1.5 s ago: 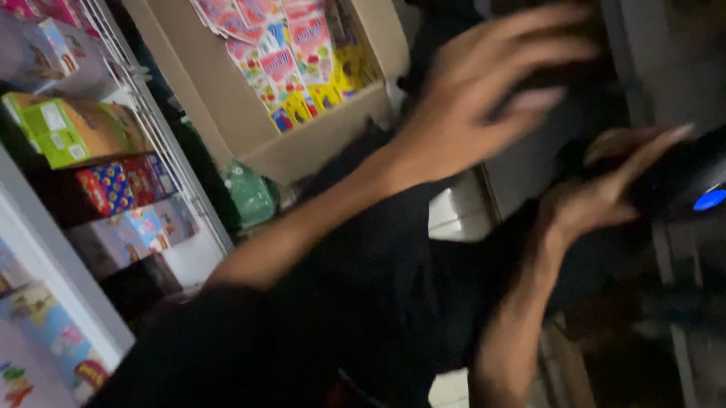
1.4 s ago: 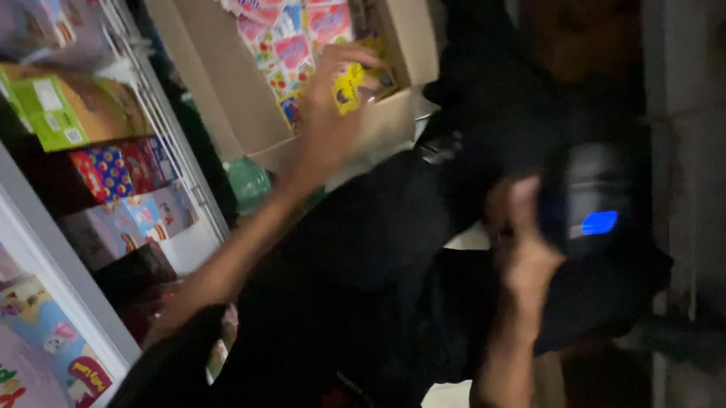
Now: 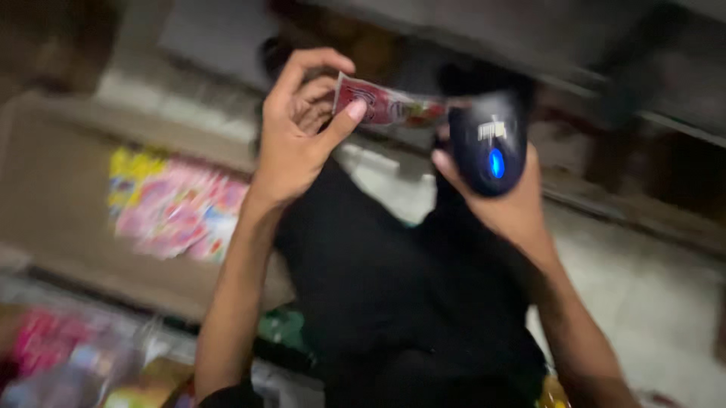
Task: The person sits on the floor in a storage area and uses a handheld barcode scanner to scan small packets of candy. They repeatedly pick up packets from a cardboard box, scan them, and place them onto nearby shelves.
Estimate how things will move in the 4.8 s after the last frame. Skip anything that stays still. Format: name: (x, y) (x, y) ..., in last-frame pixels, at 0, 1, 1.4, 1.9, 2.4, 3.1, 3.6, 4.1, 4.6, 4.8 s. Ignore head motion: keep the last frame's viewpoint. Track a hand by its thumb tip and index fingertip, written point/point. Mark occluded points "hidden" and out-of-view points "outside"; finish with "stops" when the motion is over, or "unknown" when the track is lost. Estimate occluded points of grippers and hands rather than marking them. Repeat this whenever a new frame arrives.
black handheld barcode scanner: (488, 142) (479, 107) (478, 91) (441, 102) (489, 58) (435, 89) (464, 79) (493, 63) (449, 81) (442, 85)
pink jelly packet: (386, 104) (434, 93) (431, 19) outside outside outside outside outside outside outside
left hand: (358, 109)/(339, 67) (444, 77)/(458, 64) (431, 58)/(433, 26) (394, 29)/outside (404, 33)/outside (403, 36)/outside (405, 36)/outside (402, 36)/outside (403, 37)/outside (404, 37)/outside
right hand: (435, 166)/(450, 137) (481, 122)/(485, 95) (467, 108)/(478, 96) (419, 131)/(436, 109) (457, 66)/(467, 110) (438, 121)/(443, 110) (433, 100)/(438, 109) (464, 71)/(470, 106) (443, 111)/(449, 108) (443, 115)/(449, 104)

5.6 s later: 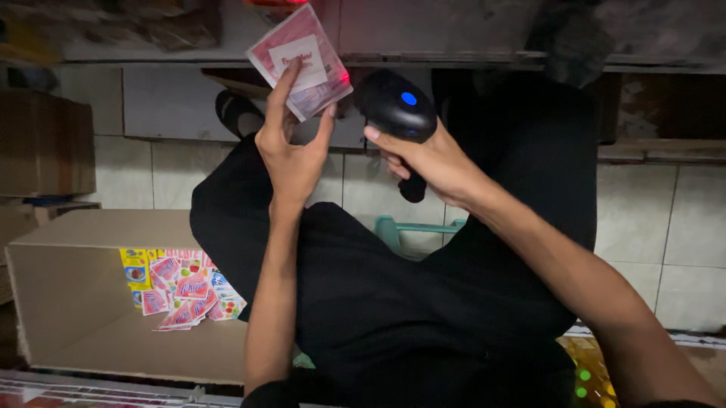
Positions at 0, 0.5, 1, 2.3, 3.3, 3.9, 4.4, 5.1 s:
black handheld barcode scanner: (399, 110) (384, 122) (431, 62) (453, 65) (491, 14) (459, 19) (449, 114) (362, 285)
pink jelly packet: (299, 62) (303, 60) (368, 139) (421, 130) hidden hidden hidden hidden
left hand: (332, 107)/(295, 60) (333, 106)/(298, 60) (354, 163)/(364, 98) (441, 198)/(433, 156) outside outside (507, 341)/(506, 332) (268, 342)/(281, 328)
right hand: (366, 136)/(376, 147) (373, 156)/(381, 155) (385, 111)/(406, 91) (414, 112)/(412, 85) (452, 51)/(450, 40) (433, 43)/(431, 35) (421, 148)/(427, 136) (366, 315)/(373, 308)

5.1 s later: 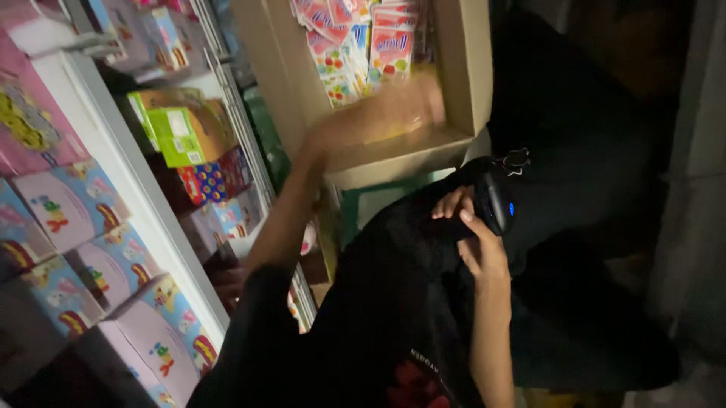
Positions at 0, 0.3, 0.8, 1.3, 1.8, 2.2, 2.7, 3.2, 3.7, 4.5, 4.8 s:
black handheld barcode scanner: (490, 201) (473, 199) (491, 209) (587, 233) outside outside outside outside outside outside outside
pink jelly packet: (391, 54) (396, 49) (403, 42) (621, 215) outside outside outside outside outside outside outside
right hand: (461, 211)/(460, 211) (453, 220)/(451, 215) (473, 228)/(459, 217) (546, 229)/(546, 226) outside outside outside outside outside outside outside

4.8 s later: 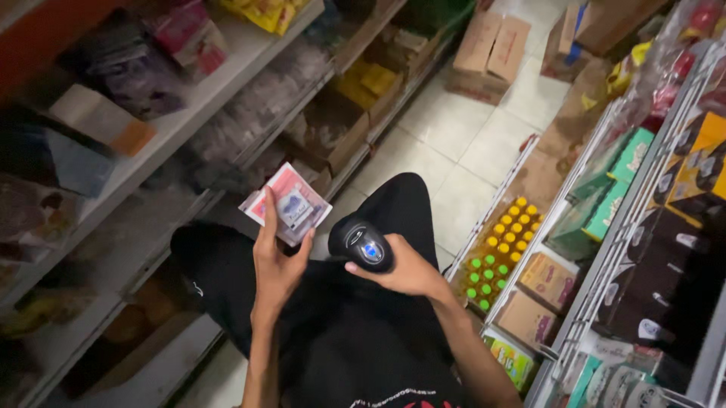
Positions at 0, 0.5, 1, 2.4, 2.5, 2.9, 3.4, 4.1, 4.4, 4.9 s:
black handheld barcode scanner: (365, 246) (330, 270) (297, 308) (167, 307) (168, 311) (195, 276) (211, 259) (178, 282) (76, 373) outside
pink jelly packet: (286, 204) (309, 323) (271, 350) (78, 355) (42, 365) outside outside outside outside outside
left hand: (312, 232)/(263, 186) (305, 343)/(303, 288) (255, 346)/(232, 324) (88, 400)/(60, 388) outside/(1, 404) outside outside outside outside unknown
right hand: (348, 269)/(362, 266) (309, 296)/(315, 263) (284, 347)/(275, 327) (151, 350)/(152, 338) (151, 354)/(153, 345) (183, 317)/(184, 308) (199, 297)/(199, 285) (174, 325)/(170, 315) outside outside

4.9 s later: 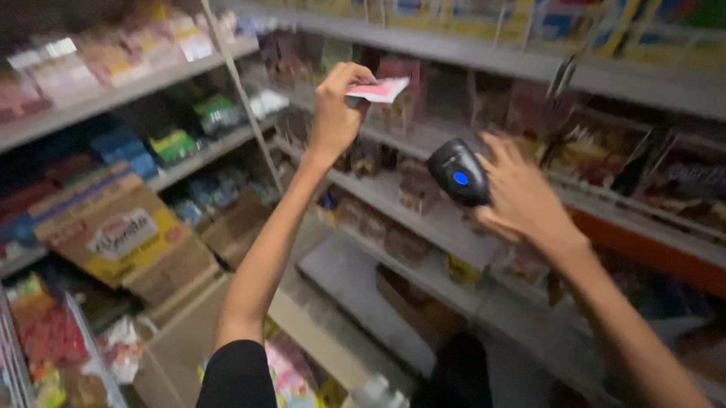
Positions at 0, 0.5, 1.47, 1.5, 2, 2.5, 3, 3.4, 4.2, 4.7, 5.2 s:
black handheld barcode scanner: (459, 172) (445, 165) (440, 302) (440, 308) outside outside outside outside outside outside (459, 234)
pink jelly packet: hidden hidden hidden hidden hidden (314, 384) outside outside outside (460, 398) (404, 209)
small display carton of pink packets: (522, 270) (522, 270) hidden hidden hidden hidden hidden hidden (502, 244) (418, 199) (426, 199)
small display carton of pink packets: (395, 108) (395, 108) hidden hidden hidden hidden hidden hidden hidden hidden (369, 93)
left hand: (361, 100)/(364, 80) (384, 86)/(376, 66) outside/(286, 399) outside/(285, 400) (331, 402)/(300, 397) outside/(309, 389) outside/(389, 393) (432, 387)/(427, 346) (490, 277)/(495, 264) (407, 229)/(413, 215) (390, 98)/(347, 62)
right hand: (480, 212)/(475, 151) (456, 195)/(461, 146) (398, 326)/(408, 280) (401, 350)/(414, 311) outside outside outside outside outside outside (448, 268)/(451, 235)

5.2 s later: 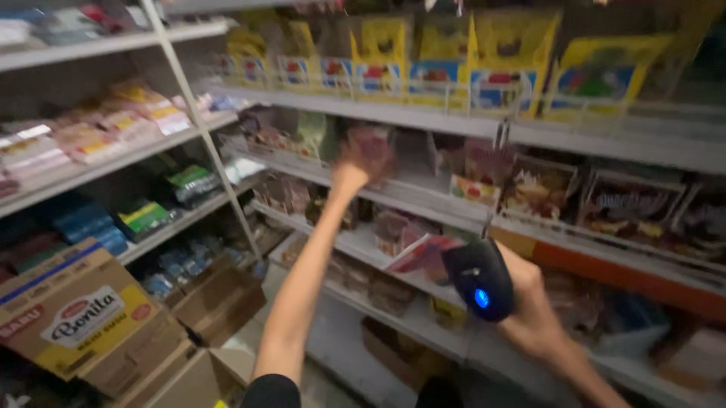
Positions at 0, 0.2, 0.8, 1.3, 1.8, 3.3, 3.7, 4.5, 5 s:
black handheld barcode scanner: (478, 279) (429, 369) outside outside outside outside outside outside outside
pink jelly packet: (422, 258) (390, 369) outside outside outside outside outside outside outside
small display carton of pink packets: (370, 153) (376, 147) (349, 147) (487, 286) (520, 287) (518, 299) stops
left hand: (389, 157)/(348, 127) (392, 148)/(356, 117) (385, 154)/(329, 148) (514, 314)/(464, 271) (558, 310)/(502, 278) outside outside outside outside
right hand: (472, 313)/(470, 280) (446, 335)/(442, 310) outside outside outside outside outside outside outside

